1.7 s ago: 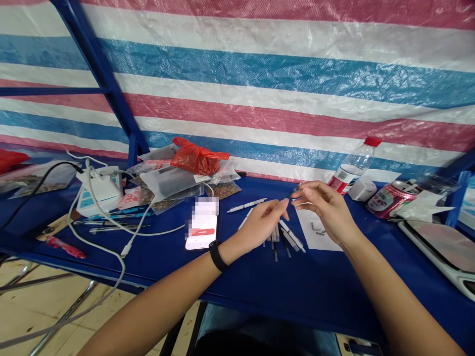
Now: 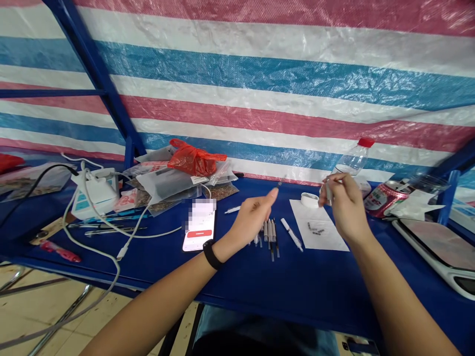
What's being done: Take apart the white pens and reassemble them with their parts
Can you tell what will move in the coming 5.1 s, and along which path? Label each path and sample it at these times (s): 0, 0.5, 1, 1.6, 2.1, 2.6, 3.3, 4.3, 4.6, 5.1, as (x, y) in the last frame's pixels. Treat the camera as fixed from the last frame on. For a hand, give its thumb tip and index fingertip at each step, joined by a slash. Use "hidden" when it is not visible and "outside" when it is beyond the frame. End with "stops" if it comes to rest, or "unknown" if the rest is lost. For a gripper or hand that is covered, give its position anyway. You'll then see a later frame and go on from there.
white pen barrel with refill: (272, 198) (266, 187) (272, 190) (285, 208) (288, 211) (288, 213) (285, 210) (280, 207) (285, 211) (286, 206)
gray pen grip section: hidden hidden (283, 219) (319, 197) (313, 191) (312, 193) (298, 201) (294, 199) (298, 204) (298, 201)
white pen: (327, 192) (287, 217) hidden hidden hidden hidden hidden hidden hidden hidden
left hand: (278, 189)/(262, 219) (272, 182)/(258, 216) (275, 186)/(259, 217) (290, 202)/(269, 231) (294, 207)/(271, 233) (294, 207)/(272, 234) (288, 212)/(288, 218) (285, 211)/(284, 218) (287, 214)/(287, 219) (281, 212)/(284, 204)
right hand: (322, 183)/(326, 185) (278, 219)/(285, 225) (276, 221)/(284, 228) (316, 177)/(311, 192) (323, 178)/(314, 184) (320, 179)/(311, 185) (291, 196)/(296, 204) (285, 200)/(285, 204) (288, 196)/(291, 211) (291, 191)/(304, 211)

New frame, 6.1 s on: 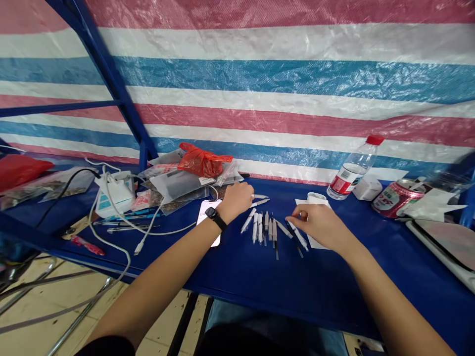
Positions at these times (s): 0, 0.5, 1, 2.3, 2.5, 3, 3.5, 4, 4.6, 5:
white pen barrel with refill: (255, 197) (244, 205) stops
white pen: (298, 235) (298, 235) (294, 235) (303, 197) (301, 201) (290, 219) (278, 239) stops
white pen barrel: (248, 221) (253, 213) (259, 203) (282, 221) (278, 218) (268, 217) (267, 215) (270, 217) (273, 225) (274, 227)
thin black pen refill: (296, 244) (296, 244) (293, 244) (298, 200) (291, 205) (279, 197) (276, 194) (280, 199) (289, 208) (289, 212)
gray pen grip section: (284, 229) (284, 229) (284, 229) (284, 229) (284, 229) (284, 229) (290, 227) (294, 228) stops
left hand: (251, 197)/(250, 201) (246, 212)/(245, 219) (253, 209)/(254, 213) (288, 230)/(284, 241) (286, 227)/(282, 236) (279, 201)/(262, 231) (275, 198)/(260, 230) (279, 205)/(281, 225) (286, 213)/(292, 227) (288, 215)/(287, 231)
right hand: (287, 218)/(293, 223) (290, 213)/(296, 224) (295, 240)/(303, 244) (290, 206)/(295, 211) (291, 202)/(292, 210) (284, 209)/(302, 226) (293, 214)/(303, 228) (317, 218)/(324, 226) (311, 216)/(313, 221) (305, 194)/(306, 194)

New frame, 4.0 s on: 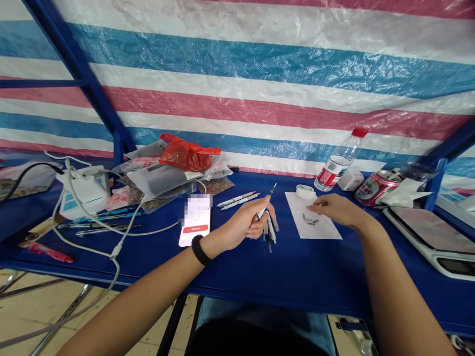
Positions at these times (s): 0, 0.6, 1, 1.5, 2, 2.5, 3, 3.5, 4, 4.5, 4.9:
white pen barrel: (262, 211) (265, 218) (266, 220) (265, 220) (269, 214) (270, 213) (243, 191) (253, 197) (263, 205) (269, 212) (267, 212)
thin black pen refill: (272, 191) (281, 200) (281, 205) (279, 202) (278, 202) (278, 202) (246, 175) (259, 182) (271, 193) (281, 201) hidden
gray pen grip section: (275, 223) (275, 223) (275, 223) (275, 223) (275, 223) (275, 223) (275, 223) (275, 223) (288, 200) (301, 187) (280, 203)
left hand: (270, 197)/(273, 217) (278, 205)/(283, 219) (280, 208)/(279, 223) (279, 206)/(277, 221) (280, 206)/(276, 222) (280, 202)/(273, 220) (245, 178)/(249, 194) (258, 185)/(258, 204) (269, 195)/(267, 214) (279, 204)/(273, 224) (278, 214)/(271, 220)
right hand: (306, 209)/(313, 216) (301, 207)/(303, 212) (297, 185)/(297, 185) (285, 197)/(288, 192) (280, 205)/(283, 201) (282, 199)/(278, 193) (268, 222)/(273, 226) (279, 213)/(284, 218) (288, 197)/(292, 200) (302, 184)/(307, 185) (277, 208)/(280, 203)

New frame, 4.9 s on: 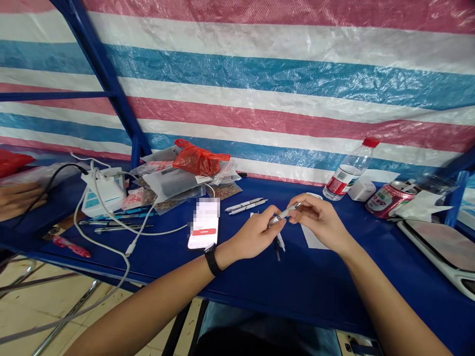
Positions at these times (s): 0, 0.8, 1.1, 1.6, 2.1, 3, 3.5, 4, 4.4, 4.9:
white pen barrel: (275, 219) (277, 219) (273, 220) (274, 219) (275, 219) (250, 215) stops
gray pen grip section: (289, 211) (289, 214) (286, 217) (286, 217) (284, 217) (263, 206) stops
white pen barrel: (251, 230) (251, 230) (251, 230) (251, 230) (251, 230) (251, 230) (251, 230) (248, 233) (246, 235) (261, 197)
left hand: (287, 221)/(279, 227) (282, 221)/(276, 229) (281, 221)/(274, 224) (267, 222)/(271, 221) (264, 223)/(272, 213) unknown
right hand: (286, 215)/(288, 211) (285, 201)/(299, 224) (283, 202)/(296, 226) (279, 202)/(293, 229) (279, 206)/(289, 225) (321, 215)/(327, 221) (314, 229)/(319, 228) (316, 230)/(316, 230) (313, 219)/(314, 224) (290, 213)/(282, 211)

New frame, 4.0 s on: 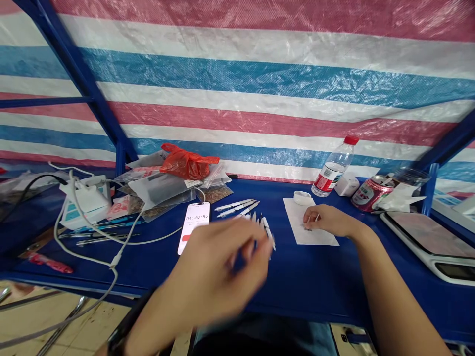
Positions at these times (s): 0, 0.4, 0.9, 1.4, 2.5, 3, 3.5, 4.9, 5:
white pen: (269, 232) (269, 232) (269, 232) (269, 232) (269, 232) (269, 232) (269, 232) (287, 248) (289, 248)
white pen barrel: (239, 234) (237, 237) (250, 198) (253, 204) (270, 243) (263, 219) (267, 217) stops
thin black pen refill: hidden hidden hidden hidden hidden (270, 206) (293, 208) (278, 207) (278, 206)
left hand: (259, 241)/(245, 262) (242, 220)/(237, 226) (250, 201)/(248, 207) (256, 207)/(252, 214) (258, 252)/(257, 254) (259, 231)/(254, 236) (276, 219)/(263, 230) (271, 219)/(263, 223) (270, 218)/(263, 223)
right hand: (304, 226)/(304, 227) (301, 216)/(302, 221) (279, 212)/(271, 210) (267, 216)/(267, 221) (283, 211)/(277, 216) (287, 193)/(285, 208) (302, 183)/(298, 198) (281, 235)/(290, 239) (280, 232)/(283, 237)

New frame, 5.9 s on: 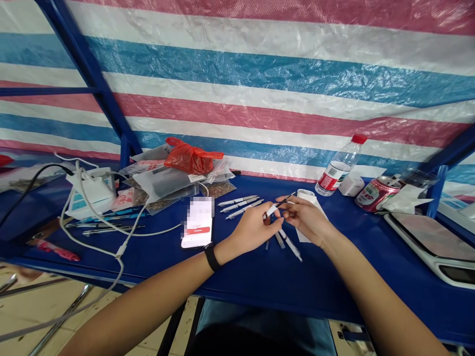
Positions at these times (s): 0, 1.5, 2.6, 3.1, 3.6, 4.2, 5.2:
white pen barrel: (271, 211) (269, 209) (276, 212) (271, 208) (261, 195) (267, 202) (271, 211)
thin black pen refill: (284, 200) (277, 192) (285, 204) (283, 199) (269, 182) (277, 190) (285, 201)
gray pen grip section: hidden hidden hidden hidden (270, 213) (293, 189) (301, 190)
left hand: (281, 219)/(278, 222) (280, 200)/(274, 221) (284, 204)/(266, 231) (284, 200)/(260, 222) (268, 185)/(251, 210) (274, 192)/(257, 217) (283, 203)/(261, 224)
right hand: (287, 211)/(280, 201) (284, 197)/(289, 194) (287, 202)/(287, 199) (287, 197)/(285, 195) (280, 212)/(270, 209) (300, 188)/(302, 186) (310, 181)/(309, 185)

